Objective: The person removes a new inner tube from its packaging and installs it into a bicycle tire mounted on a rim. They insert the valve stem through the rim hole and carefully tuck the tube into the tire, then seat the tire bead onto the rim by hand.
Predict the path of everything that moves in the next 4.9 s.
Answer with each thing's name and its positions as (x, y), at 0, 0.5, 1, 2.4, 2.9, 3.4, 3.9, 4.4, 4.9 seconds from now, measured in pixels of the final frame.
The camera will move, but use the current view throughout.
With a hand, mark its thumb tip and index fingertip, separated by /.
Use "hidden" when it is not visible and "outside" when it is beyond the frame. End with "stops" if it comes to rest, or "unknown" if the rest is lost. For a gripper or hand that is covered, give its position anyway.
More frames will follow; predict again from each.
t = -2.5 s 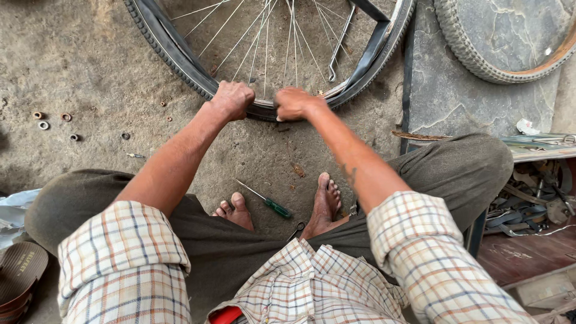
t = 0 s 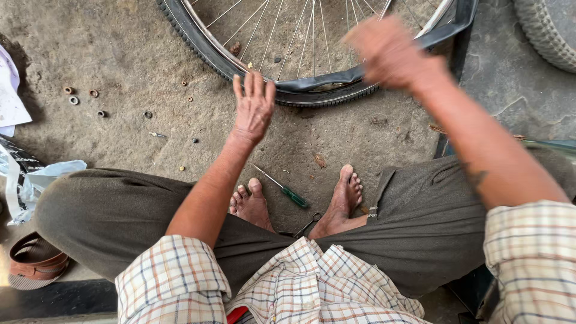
spoked bicycle wheel with black tire: (311, 31) (307, 41) (306, 33) (310, 21) (311, 30) (314, 25) (304, 26) (302, 22) (303, 29)
black rubber inner tube: (432, 38) (408, 55) (413, 51) (429, 51) (437, 51) (438, 49) (436, 51) (416, 45) (398, 40)
left hand: (263, 92)/(270, 73) (251, 91)/(260, 75) (304, 106)/(315, 83) (290, 94)/(292, 79) (293, 108)/(298, 88) (269, 86)/(269, 86) (273, 89)/(270, 70) (328, 92)/(329, 72) (347, 104)/(362, 80)
right hand: (373, 48)/(356, 44) (320, 91)/(310, 84) (319, 87)/(308, 81) (314, 113)/(307, 84) (314, 112)/(311, 100) (312, 102)/(312, 107) (280, 98)/(273, 81) unknown

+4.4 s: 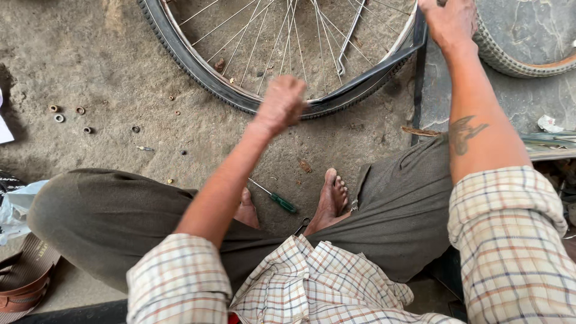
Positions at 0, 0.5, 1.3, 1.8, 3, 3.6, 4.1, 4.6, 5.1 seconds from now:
spoked bicycle wheel with black tire: (281, 38) (282, 46) (284, 29) (289, 30) (292, 29) (295, 7) (292, 11) (292, 30) (293, 37)
black rubber inner tube: (382, 55) (366, 52) (387, 39) (401, 38) (409, 34) (417, 23) (419, 24) (413, 31) (404, 45)
left hand: (309, 100)/(308, 81) (326, 111)/(338, 89) (292, 112)/(299, 92) (272, 108)/(280, 96) (287, 113)/(292, 99) (301, 115)/(293, 102) (298, 116)/(287, 91) (296, 120)/(290, 88) (229, 102)/(245, 85)

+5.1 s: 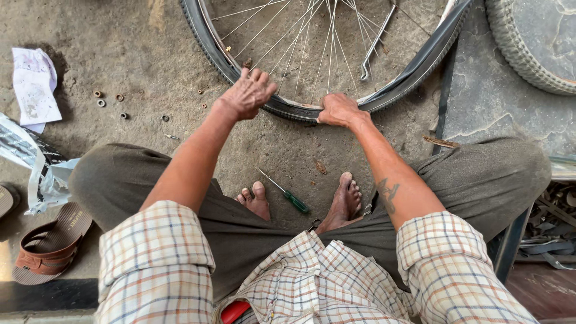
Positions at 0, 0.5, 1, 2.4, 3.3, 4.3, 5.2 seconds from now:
black rubber inner tube: (430, 52) (434, 46) (431, 46) (433, 49) (427, 45) (435, 19) (429, 29)
left hand: (253, 99)/(270, 84) (264, 110)/(277, 89) (272, 109)/(284, 94) (284, 109)/(283, 105) (254, 70)/(238, 82) (244, 56)/(253, 63) (238, 45)/(249, 51)
right hand: (317, 118)/(321, 112) (286, 103)/(284, 97) (286, 107)/(287, 99) (286, 108)/(292, 105) (283, 110)/(282, 98) (271, 75)/(267, 67) (274, 104)/(278, 99)

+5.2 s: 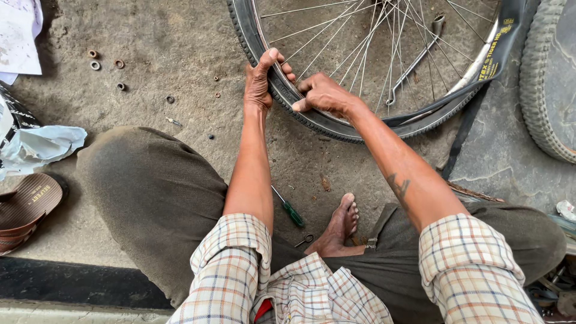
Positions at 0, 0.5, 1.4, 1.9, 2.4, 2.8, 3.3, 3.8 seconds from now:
spoked bicycle wheel with black tire: (371, 50) (371, 44) (361, 53) (362, 49) (364, 55) (360, 50) (354, 52) (359, 61)
black rubber inner tube: (481, 79) (490, 73) (466, 93) (468, 87) (469, 77) (466, 71) (460, 73) (454, 91)
left hand: (277, 42)/(284, 50) (273, 42)/(282, 50) (270, 26)/(270, 36) (267, 33)/(267, 43) outside outside/(260, 8) (265, 8)/(261, 17) (272, 56)/(282, 37)
right hand: (295, 110)/(298, 105) (291, 104)/(294, 105) (301, 104)/(304, 93) (289, 116)/(301, 111) (333, 133)/(339, 125) (271, 91)/(287, 91) (280, 98)/(292, 83) (298, 123)/(302, 101)

